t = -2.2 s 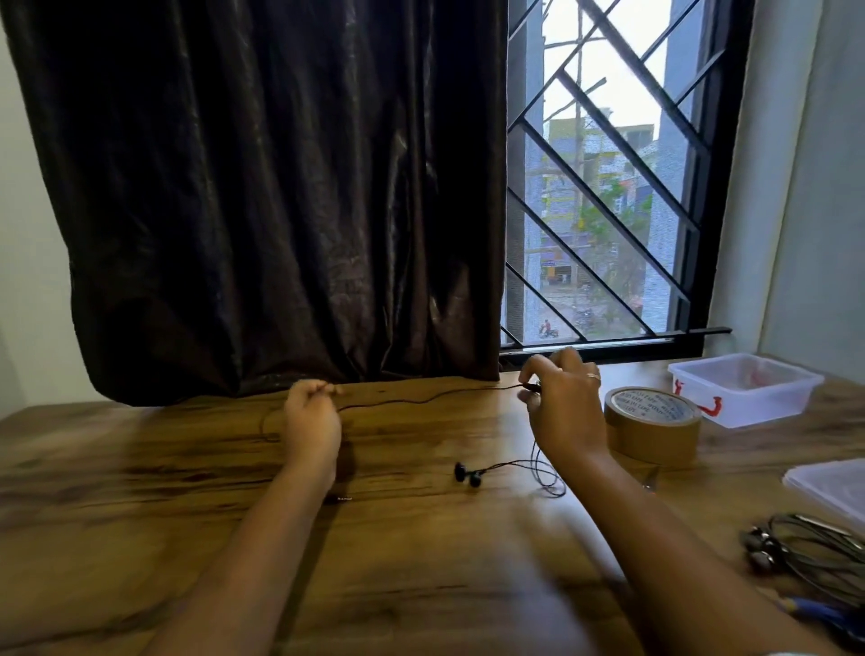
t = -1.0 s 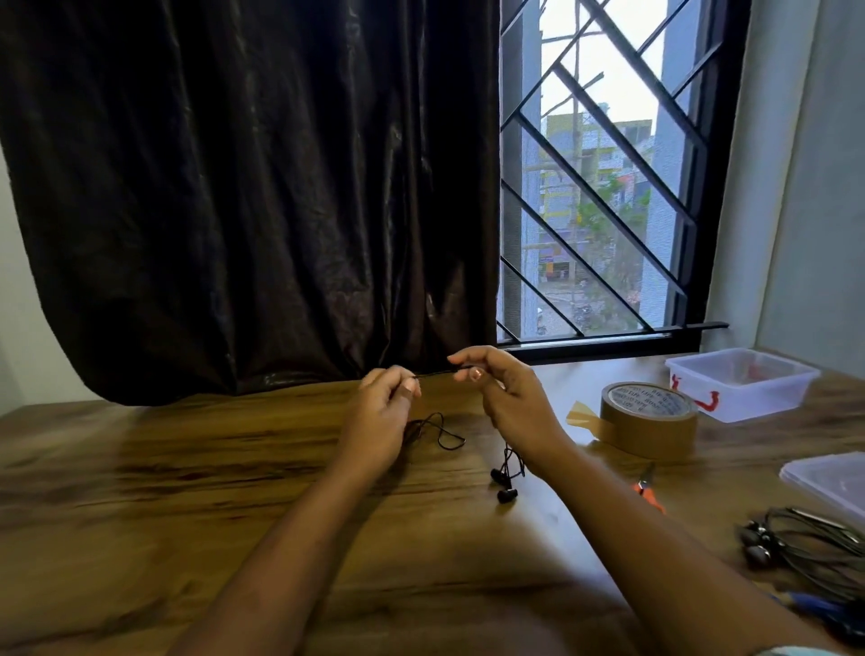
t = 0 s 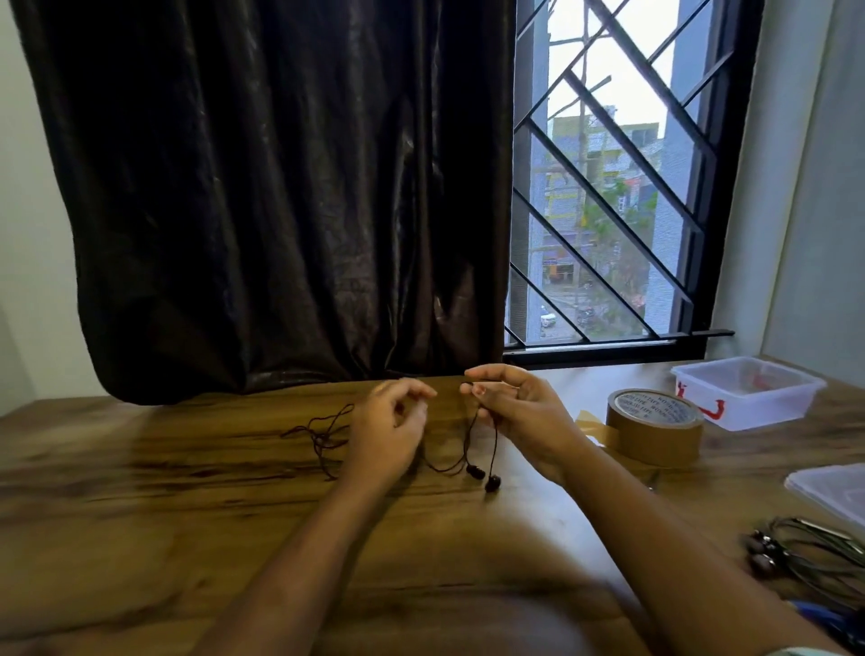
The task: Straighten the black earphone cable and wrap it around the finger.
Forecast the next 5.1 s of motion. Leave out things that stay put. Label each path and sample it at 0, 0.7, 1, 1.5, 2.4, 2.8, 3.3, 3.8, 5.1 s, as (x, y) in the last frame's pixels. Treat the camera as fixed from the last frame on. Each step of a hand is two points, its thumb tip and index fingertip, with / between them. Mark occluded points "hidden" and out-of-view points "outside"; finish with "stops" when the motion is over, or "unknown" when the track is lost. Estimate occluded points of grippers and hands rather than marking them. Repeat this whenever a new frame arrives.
black wired earphones: (453, 463) (398, 414) (402, 411) (420, 448) (416, 470) (446, 472) (428, 472) (478, 463) (466, 409)
left hand: (424, 402)/(438, 399) (294, 382)/(312, 371) (243, 388)/(257, 365) (395, 398)/(404, 361) (349, 404)/(335, 391) (455, 414)/(460, 409) (402, 385)/(419, 394) (349, 357)/(364, 398) (441, 402)/(409, 420)
right hand: (475, 389)/(464, 375) (549, 393)/(529, 383) (590, 396)/(587, 376) (448, 440)/(457, 429) (454, 424)/(471, 436) (454, 418)/(443, 405) (453, 401)/(447, 409) (488, 379)/(489, 390) (559, 338)/(517, 342)

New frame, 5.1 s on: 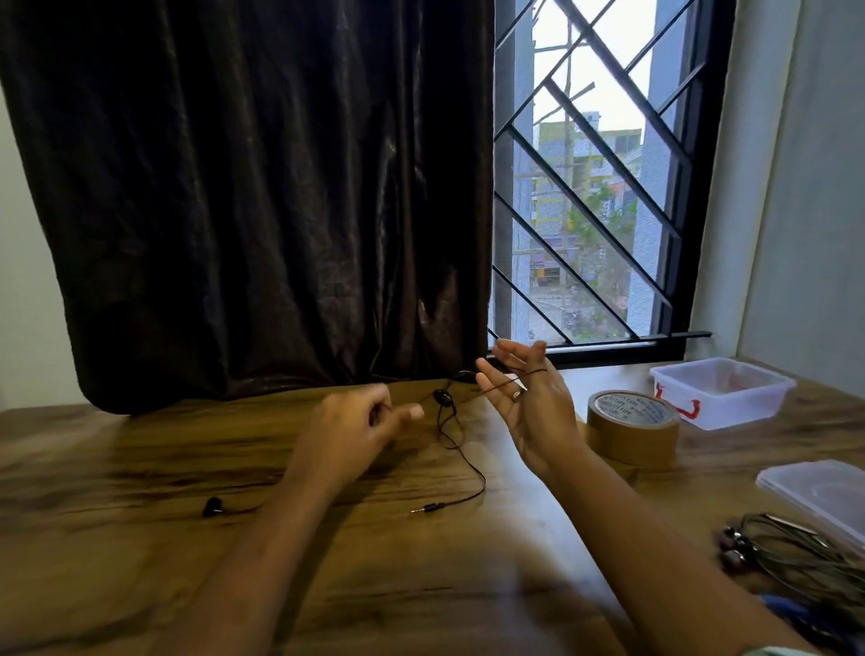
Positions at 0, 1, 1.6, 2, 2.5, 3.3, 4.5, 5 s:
black wired earphones: (447, 413) (402, 469) (448, 466) (453, 450) (425, 474) (429, 480) (428, 490) (453, 465)
left hand: (422, 407)/(391, 424) (405, 397)/(425, 357) (459, 453)/(444, 355) (453, 427)/(397, 340) (413, 417)/(412, 389) (418, 396)/(433, 386) (423, 397)/(434, 387) (351, 377)/(353, 406)
right hand: (539, 341)/(498, 346) (498, 437)/(456, 415) (437, 417)/(417, 418) (463, 400)/(462, 347) (432, 428)/(424, 429) (451, 414)/(447, 400) (420, 418)/(408, 385) (582, 369)/(562, 368)

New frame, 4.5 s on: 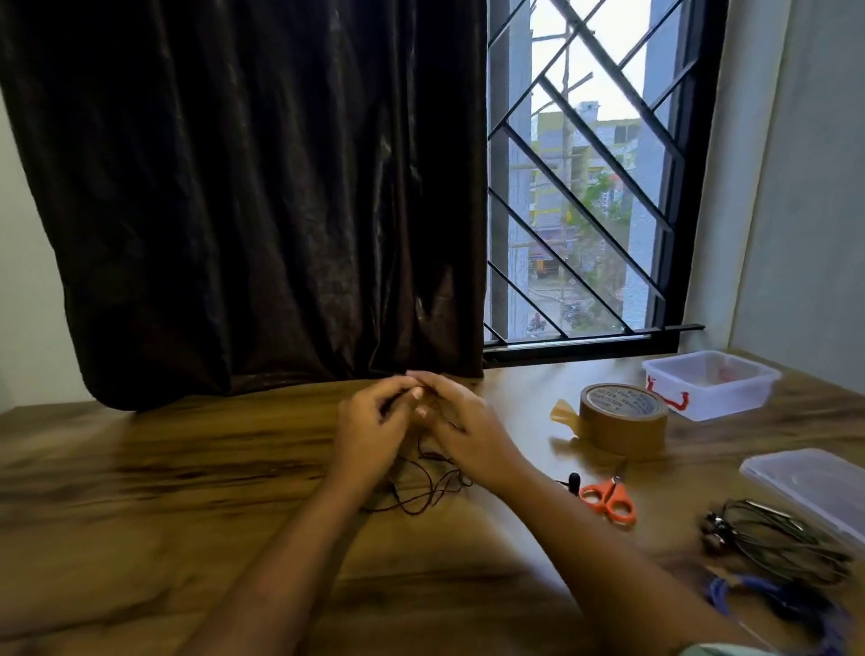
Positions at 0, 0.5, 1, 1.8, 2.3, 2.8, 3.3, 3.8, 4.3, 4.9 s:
black wired earphones: (424, 480) (449, 457) (447, 461) (429, 461) (444, 466) (406, 422) (456, 468) (393, 416) (440, 412) (476, 436)
left hand: (419, 392)/(430, 382) (350, 373)/(352, 401) (438, 421)/(431, 384) (304, 350)/(310, 334) (429, 418)/(450, 390) (389, 367)/(391, 335) (434, 419)/(465, 407) (310, 355)/(320, 325) (385, 405)/(405, 357) (402, 410)/(384, 443)
right hand: (417, 412)/(405, 381) (573, 363)/(555, 363) (449, 384)/(434, 387) (464, 429)/(453, 439) (477, 364)/(470, 363) (412, 449)/(408, 455) (457, 386)/(462, 389) (402, 432)/(410, 458) (459, 409)/(452, 409) (475, 396)/(459, 403)

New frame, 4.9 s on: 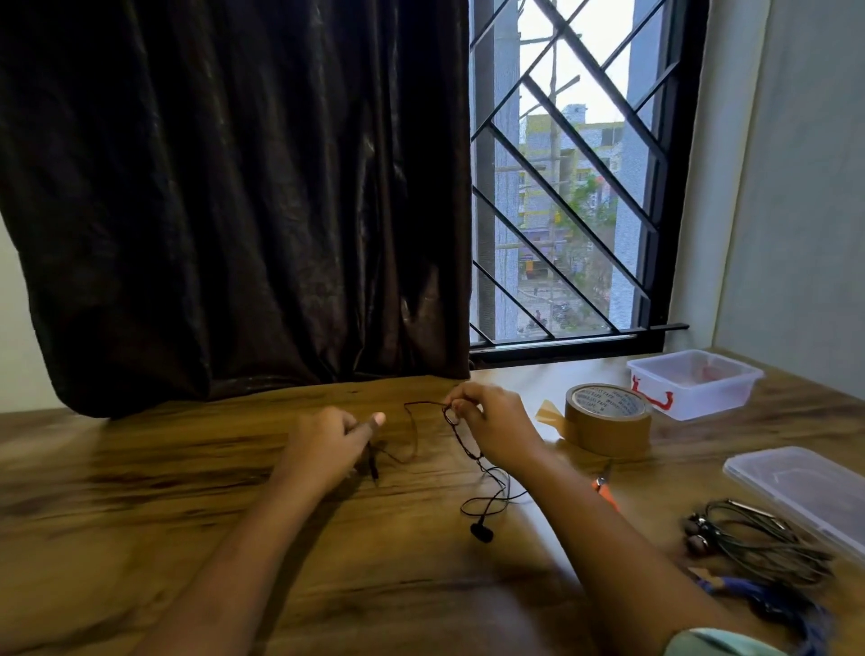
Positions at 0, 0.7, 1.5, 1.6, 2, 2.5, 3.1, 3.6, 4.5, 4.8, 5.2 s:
black wired earphones: (459, 440) (428, 446) (389, 426) (401, 438) (400, 477) (453, 480) (461, 475) (471, 467) (440, 448) (465, 455) (479, 459)
left hand: (384, 414)/(366, 447) (395, 395)/(405, 401) (264, 423)/(276, 403) (243, 430)/(253, 410) (275, 372)/(295, 373) (407, 478)/(406, 465) (376, 411)/(380, 407) (303, 381)/(312, 369) (339, 393)/(341, 396) (289, 414)/(295, 393) (249, 438)/(252, 428)
right hand: (459, 398)/(443, 405) (431, 386)/(421, 393) (476, 366)/(491, 308) (486, 364)/(517, 300) (443, 396)/(437, 439) (510, 397)/(488, 368) (451, 392)/(440, 399) (472, 426)/(452, 435) (416, 399)/(414, 417) (453, 361)/(426, 381) (451, 397)/(432, 355)

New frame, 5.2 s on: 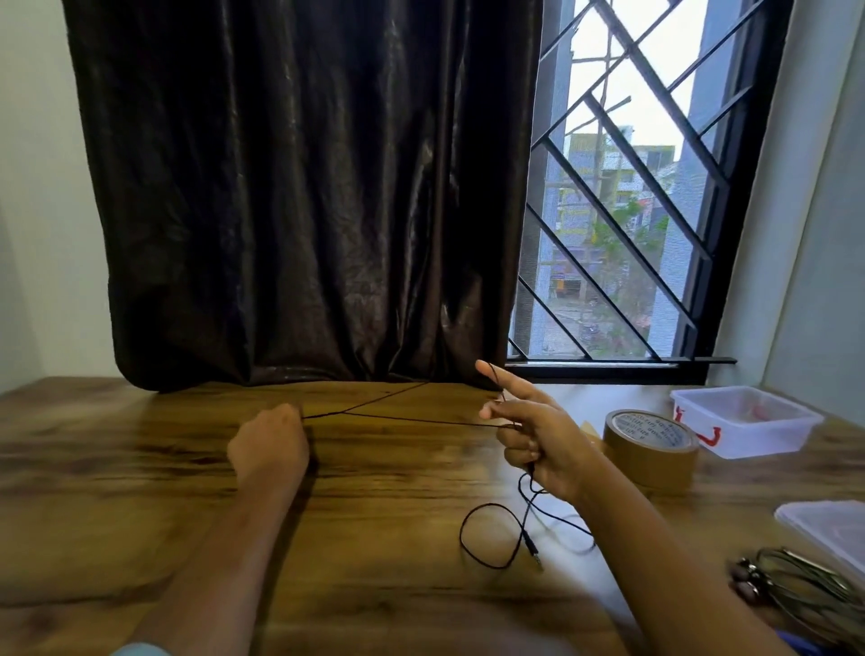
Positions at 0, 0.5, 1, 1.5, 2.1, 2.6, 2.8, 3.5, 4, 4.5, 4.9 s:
black wired earphones: (514, 473) (480, 508) (524, 491) (493, 492) (485, 473) (489, 483) (434, 405) (459, 401) (424, 386) (452, 499) (459, 549)
left hand: (289, 425)/(292, 416) (467, 432)/(481, 393) (356, 411)/(291, 332) (385, 412)/(374, 400) (396, 390)/(390, 411) (454, 418)/(462, 418) (324, 373)/(327, 381) (409, 381)/(418, 403) (378, 386)/(412, 373) (456, 413)/(461, 384) (408, 385)/(410, 408)
right hand: (492, 408)/(476, 363) (459, 433)/(443, 368) (521, 388)/(506, 357) (476, 412)/(460, 424) (475, 426)/(476, 432) (461, 416)/(455, 417) (506, 403)/(512, 407) (513, 389)/(515, 394) (504, 400)/(507, 409) (469, 391)/(459, 418) (552, 369)/(533, 384)

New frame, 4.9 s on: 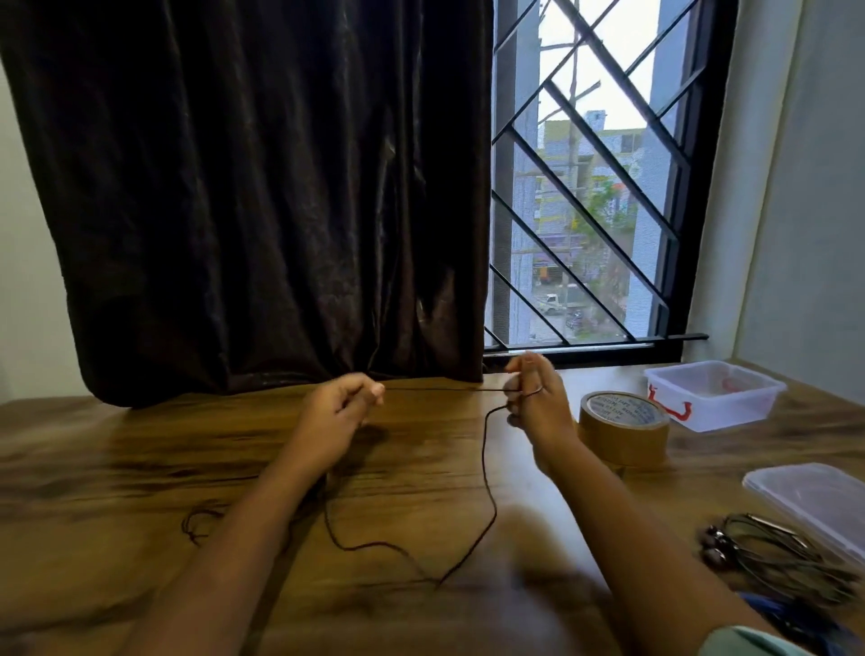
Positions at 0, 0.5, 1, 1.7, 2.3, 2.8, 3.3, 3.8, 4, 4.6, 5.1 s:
black wired earphones: (439, 541) (410, 505) (382, 505) (372, 500) (389, 497) (372, 503) (410, 467) (369, 468) (384, 488) (389, 425) (403, 451)
left hand: (381, 382)/(383, 405) (366, 386)/(368, 406) (402, 399)/(401, 420) (365, 393)/(370, 374) (412, 388)/(437, 372) (378, 402)/(389, 379) (425, 393)/(455, 412) (363, 371)/(388, 372) (398, 406)/(408, 400) (388, 369)/(414, 359) (408, 416)/(428, 401)
right hand: (523, 357)/(505, 373) (500, 442)/(483, 407) (408, 432)/(404, 447) (383, 441)/(382, 440) (430, 416)/(425, 412) (382, 437)/(382, 434) (457, 395)/(453, 394) (384, 463)/(383, 473) (413, 430)/(401, 425) (397, 461)/(386, 467) (437, 404)/(437, 412)

